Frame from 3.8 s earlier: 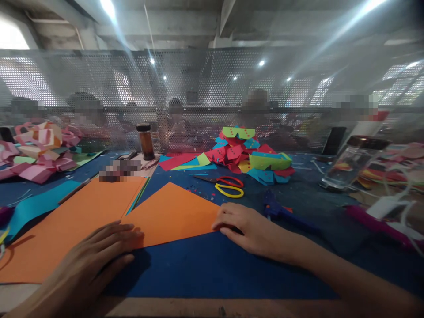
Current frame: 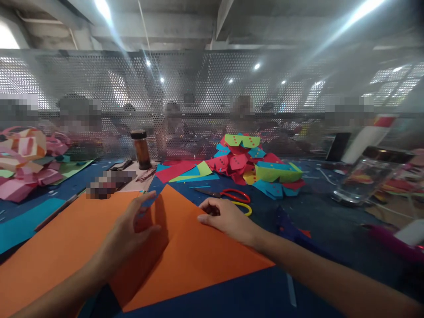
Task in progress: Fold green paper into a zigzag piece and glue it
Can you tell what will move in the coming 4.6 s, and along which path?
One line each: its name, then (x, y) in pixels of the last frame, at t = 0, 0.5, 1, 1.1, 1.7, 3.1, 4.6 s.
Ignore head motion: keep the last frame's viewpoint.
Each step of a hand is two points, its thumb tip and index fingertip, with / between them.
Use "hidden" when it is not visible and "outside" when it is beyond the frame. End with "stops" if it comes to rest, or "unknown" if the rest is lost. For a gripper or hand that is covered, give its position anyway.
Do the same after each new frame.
folded orange paper sheet: (179, 252) (177, 255) (179, 255) (181, 242) (194, 195) (187, 201) (190, 196)
left hand: (157, 220)/(155, 195) (157, 208)/(150, 184) (171, 224)/(166, 219) (166, 216)/(163, 213) (162, 210)/(170, 197) (170, 214)/(173, 199) (161, 205)/(163, 212)
right hand: (197, 218)/(197, 216) (196, 219)/(198, 221) (199, 217)/(202, 218) (202, 210)/(204, 212) (214, 184)/(215, 186) (208, 191)/(209, 193) (213, 187)/(217, 189)

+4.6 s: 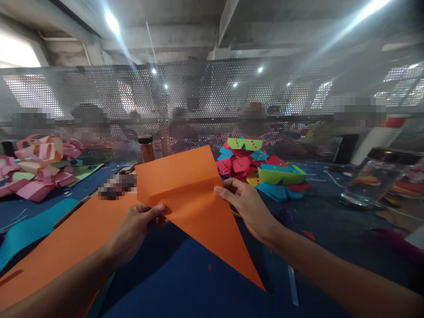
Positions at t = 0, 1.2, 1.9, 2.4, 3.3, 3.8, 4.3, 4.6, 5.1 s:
left hand: (167, 204)/(168, 211) (154, 194)/(155, 203) (174, 212)/(174, 220) (173, 210)/(166, 225) (178, 216)/(176, 231) (181, 220)/(180, 229) (183, 222)/(183, 231) stops

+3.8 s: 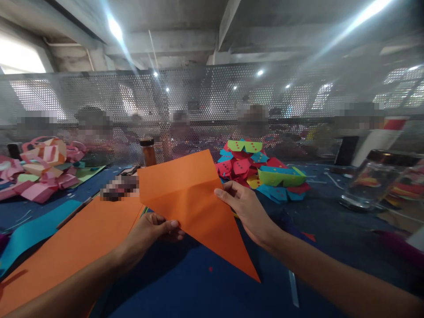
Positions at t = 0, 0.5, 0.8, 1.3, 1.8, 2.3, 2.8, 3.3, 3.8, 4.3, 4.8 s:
left hand: (183, 221)/(181, 230) (184, 223)/(185, 232) (184, 222)/(182, 233) (184, 223)/(182, 235) (187, 224)/(185, 235) (189, 227)/(188, 241) (188, 228)/(186, 237) (201, 225)/(196, 239) (201, 228)/(198, 242) stops

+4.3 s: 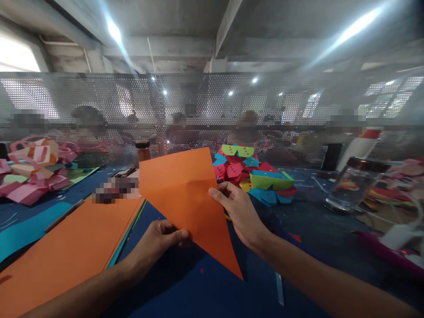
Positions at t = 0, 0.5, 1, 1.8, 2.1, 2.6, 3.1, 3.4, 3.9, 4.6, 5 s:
folded orange paper sheet: (189, 193) (188, 193) (188, 194) (186, 193) (186, 194) (185, 195) (185, 196) (181, 198) (167, 192) (167, 192) (163, 201)
left hand: (193, 231)/(189, 243) (193, 232)/(188, 242) (191, 231)/(188, 243) (193, 235)/(191, 243) (193, 236)/(193, 245) (197, 240)/(193, 243) (194, 240)/(192, 237) (189, 232)/(185, 236) (182, 222)/(180, 221) (182, 219)/(179, 220) (180, 225)/(177, 232)
right hand: (209, 188)/(213, 194) (209, 189)/(213, 194) (209, 189)/(212, 194) (209, 189)/(212, 194) (208, 189)/(212, 195) (208, 190)/(211, 195) (207, 190)/(210, 194) (203, 193)/(199, 188) (191, 223)/(188, 205) (189, 225)/(187, 208) (189, 231)/(186, 215)

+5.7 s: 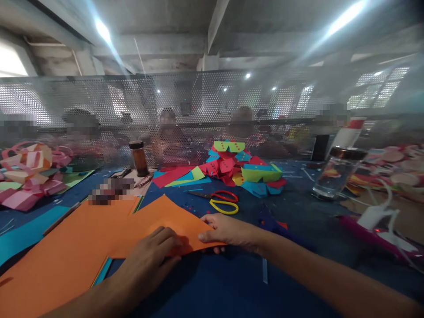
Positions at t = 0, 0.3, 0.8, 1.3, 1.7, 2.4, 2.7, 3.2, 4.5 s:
left hand: (179, 253)/(188, 247) (181, 248)/(187, 251) (169, 254)/(182, 259) (169, 255)/(183, 260) (170, 256)/(185, 259) (174, 256)/(182, 260) (174, 256)/(182, 260) stops
right hand: (196, 239)/(197, 232) (198, 225)/(197, 224) (196, 255)/(187, 255) (195, 257)/(192, 257) (199, 259)/(197, 258) (197, 249)/(199, 246) (200, 250)/(201, 246) (210, 250)/(209, 245) (222, 249)/(217, 243)

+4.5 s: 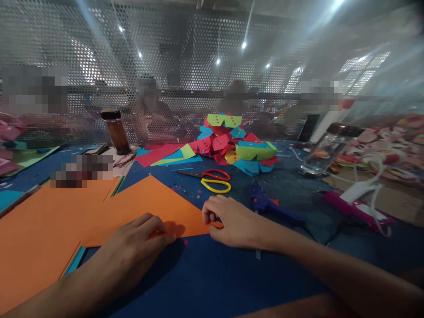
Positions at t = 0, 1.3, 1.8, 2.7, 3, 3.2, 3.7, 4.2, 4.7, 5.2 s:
folded orange paper sheet: (149, 212) (150, 213) (151, 212) (149, 212) (150, 212) (151, 213) (148, 213) (146, 212) (151, 208) (150, 200)
left hand: (164, 243)/(176, 243) (165, 243)/(178, 243) (164, 244)/(177, 243) (164, 237)/(177, 237) (165, 237)/(178, 235) (155, 218)/(162, 209) (131, 197)/(128, 183) (125, 190)/(124, 189) (124, 185)/(123, 188) (118, 177)/(119, 182)
right hand: (216, 229)/(210, 224) (233, 226)/(216, 229) (233, 226)/(217, 229) (204, 234)/(204, 228) (203, 234)/(203, 227) (203, 234)/(204, 228) (205, 232)/(204, 228) (203, 218)/(199, 207) (202, 200)/(201, 194) (168, 165)/(172, 172)

